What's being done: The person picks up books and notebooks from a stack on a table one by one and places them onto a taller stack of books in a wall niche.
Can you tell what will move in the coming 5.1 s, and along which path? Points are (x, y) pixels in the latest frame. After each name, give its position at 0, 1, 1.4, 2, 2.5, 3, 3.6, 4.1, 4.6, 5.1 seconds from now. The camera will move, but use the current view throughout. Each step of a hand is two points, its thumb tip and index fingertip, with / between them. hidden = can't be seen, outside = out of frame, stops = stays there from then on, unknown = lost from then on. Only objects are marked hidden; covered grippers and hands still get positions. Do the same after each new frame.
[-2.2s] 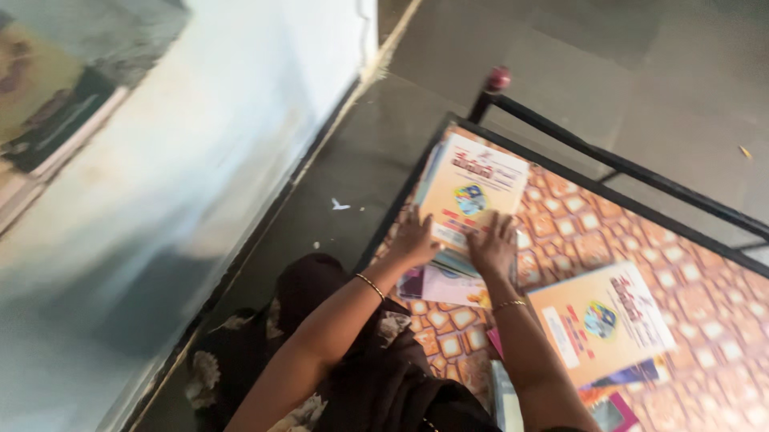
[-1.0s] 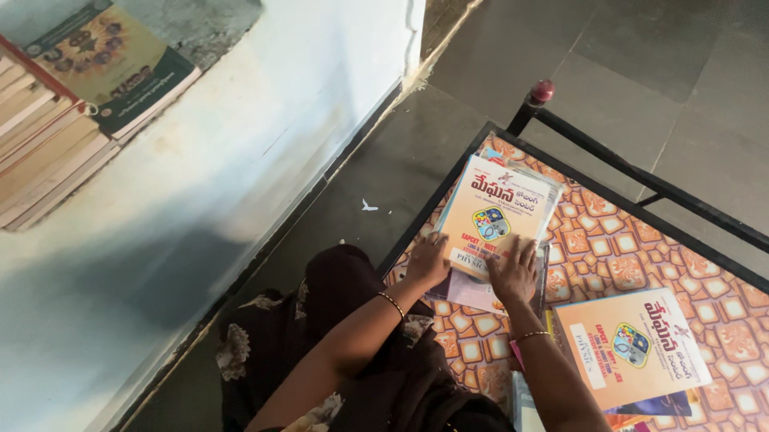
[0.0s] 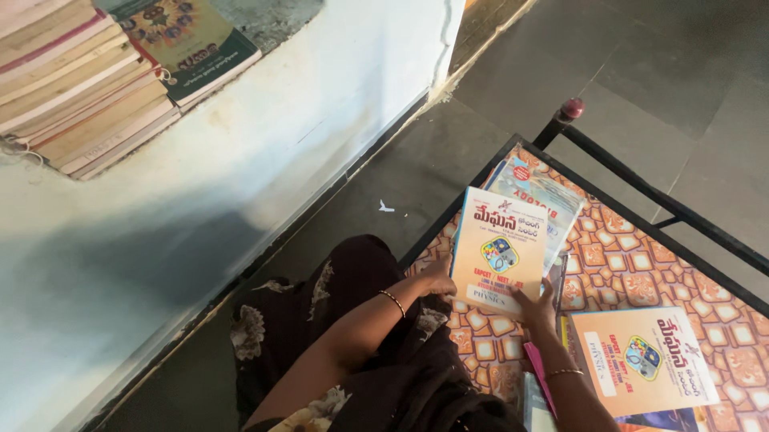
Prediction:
orange Physics study book: (500, 252) (475, 258) (425, 216) (312, 124) (185, 3) (171, 3) outside outside outside outside
left hand: (455, 292)/(453, 266) (454, 283)/(453, 249) (422, 255)/(415, 215) (347, 195)/(331, 150) (265, 99)/(230, 59) (254, 94)/(217, 69) (241, 95)/(234, 81) (229, 84)/(227, 81) (231, 85)/(227, 85) (238, 96)/(231, 90)
right hand: (511, 290)/(544, 281) (520, 282)/(518, 282) (490, 236)/(491, 238) (418, 152)/(420, 150) (303, 37)/(310, 35) (286, 26)/(286, 20) (284, 10)/(285, 13) (277, 9)/(279, 11) (271, 13)/(278, 9) (268, 11)/(275, 8)

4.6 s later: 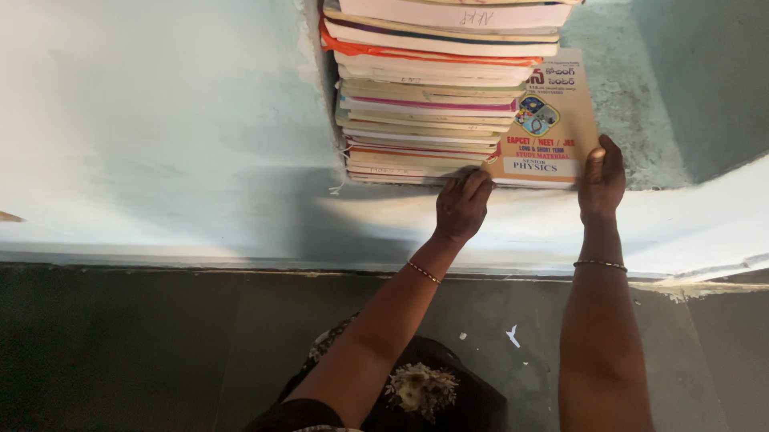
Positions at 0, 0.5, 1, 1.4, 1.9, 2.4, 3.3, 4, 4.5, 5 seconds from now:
orange Physics study book: (543, 120) (545, 124) (542, 139) (518, 165) stops
left hand: (492, 185)/(489, 184) (487, 197)/(487, 187) (481, 223)/(485, 213) (488, 275)/(491, 243) (488, 311)/(490, 273) (499, 353)/(506, 311) outside outside outside outside
right hand: (596, 149)/(601, 136) (596, 148)/(599, 138) (572, 179)/(600, 161) (537, 270)/(561, 255) (542, 330)/(553, 317) (560, 379)/(569, 367) outside outside outside outside

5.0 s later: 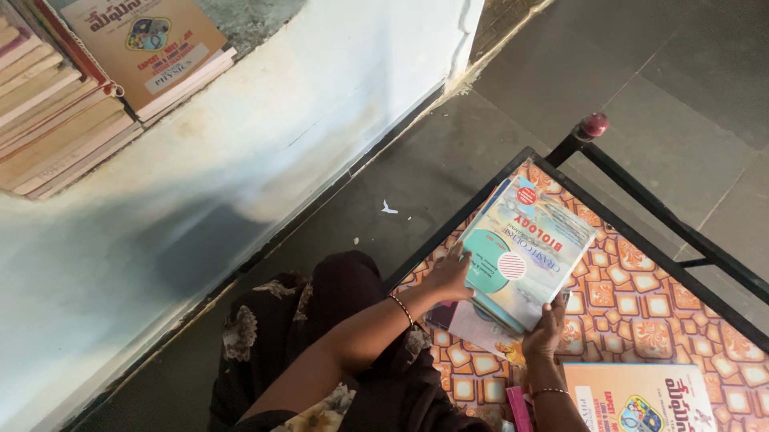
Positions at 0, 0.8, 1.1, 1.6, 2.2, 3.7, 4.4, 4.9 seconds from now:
Biology crash course book: (521, 253) (515, 263) (508, 275) (495, 282) (487, 294) (374, 191) (238, 28) (206, 13)
left hand: (470, 295)/(466, 251) (450, 304)/(462, 268) (448, 325)/(455, 282) (443, 299)/(447, 286) (435, 312)/(444, 283) (362, 233)/(367, 193) (247, 114)/(223, 77) (233, 125)/(194, 79)
right hand: (545, 307)/(554, 285) (533, 306)/(561, 289) (528, 318)/(549, 299) (513, 329)/(540, 315) (509, 339)/(530, 327) (428, 237)/(427, 216) (314, 63)/(320, 35) (283, 13)/(287, 3)

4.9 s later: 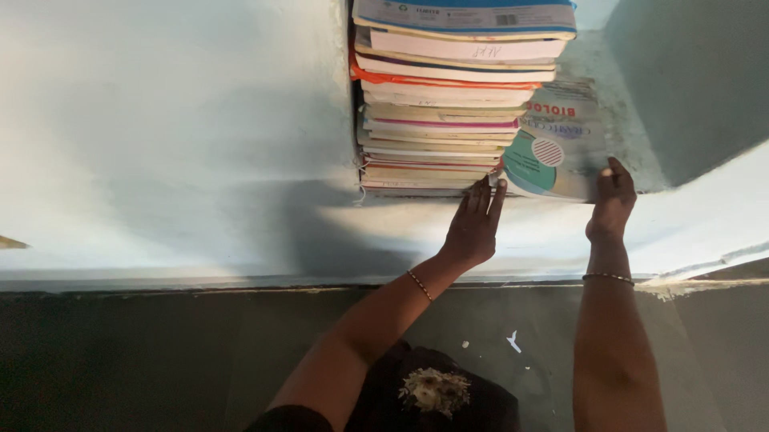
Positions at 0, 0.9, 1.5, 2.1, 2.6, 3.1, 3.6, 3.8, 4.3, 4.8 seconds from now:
Biology crash course book: (555, 140) (551, 119) (561, 122) (560, 118) (565, 116) (568, 119) (563, 125) (539, 162) stops
left hand: (488, 226)/(500, 181) (495, 209)/(508, 171) (501, 207)/(509, 171) (502, 203)/(525, 166) (512, 212)/(502, 161) (501, 209)/(504, 160) (495, 232)/(500, 179) (494, 283)/(489, 250) (509, 356)/(508, 315) (529, 426)/(535, 379)
right hand: (605, 171)/(609, 160) (619, 137)/(603, 135) (625, 149)/(603, 152) (612, 142)/(602, 163) (593, 151)/(596, 153) (597, 154)/(595, 151) (600, 161)/(592, 158) (579, 197)/(598, 184) (568, 342)/(578, 330) (587, 419)/(596, 409)

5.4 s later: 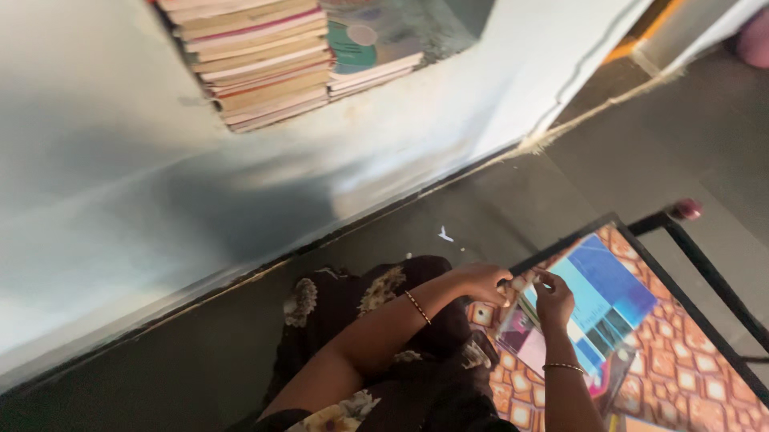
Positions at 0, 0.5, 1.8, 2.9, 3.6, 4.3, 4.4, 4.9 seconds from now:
blue English textbook: (591, 302) (591, 302) (596, 296) (573, 308) (558, 330) (549, 333) (550, 333) (550, 319)
left hand: (504, 306)/(507, 279) (496, 335)/(501, 311) (512, 319)/(508, 280) (499, 331)/(494, 295) (490, 314)/(482, 317) (484, 314)/(481, 311) (483, 313)/(480, 316) (496, 304)/(489, 307)
right hand: (536, 278)/(543, 270) (571, 325)/(603, 320) (569, 344)/(597, 340) (555, 352)/(592, 342) (548, 377)/(578, 367) (540, 379)/(558, 369) (541, 380)/(560, 371) (541, 365)/(553, 355)

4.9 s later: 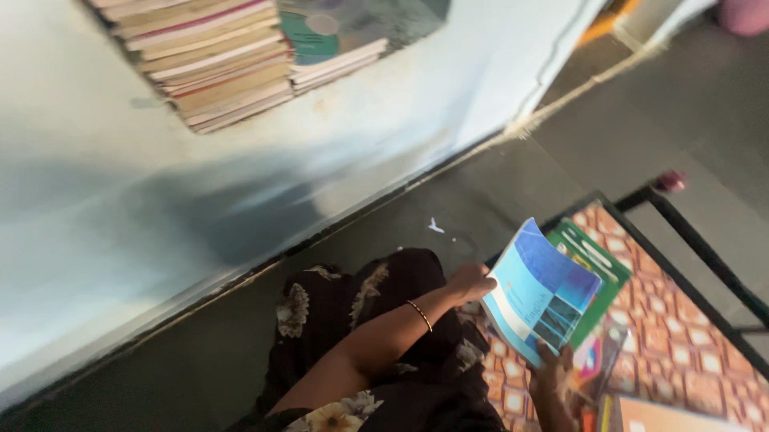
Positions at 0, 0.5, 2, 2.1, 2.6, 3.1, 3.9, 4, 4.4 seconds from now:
blue English textbook: (541, 292) (506, 186) outside outside outside outside outside outside outside
left hand: (490, 284)/(484, 288) (462, 207)/(461, 207) (348, 64)/(332, 38) (353, 72)/(335, 40) (351, 73)/(336, 39) (351, 72)/(338, 40) (350, 67)/(337, 36) (352, 71)/(340, 38) (358, 87)/(345, 49)
right hand: (539, 340)/(550, 329) (519, 251)/(521, 239) (396, 5)/outside (395, 5)/outside outside outside/(402, 1) outside outside (399, 57)/(413, 29)

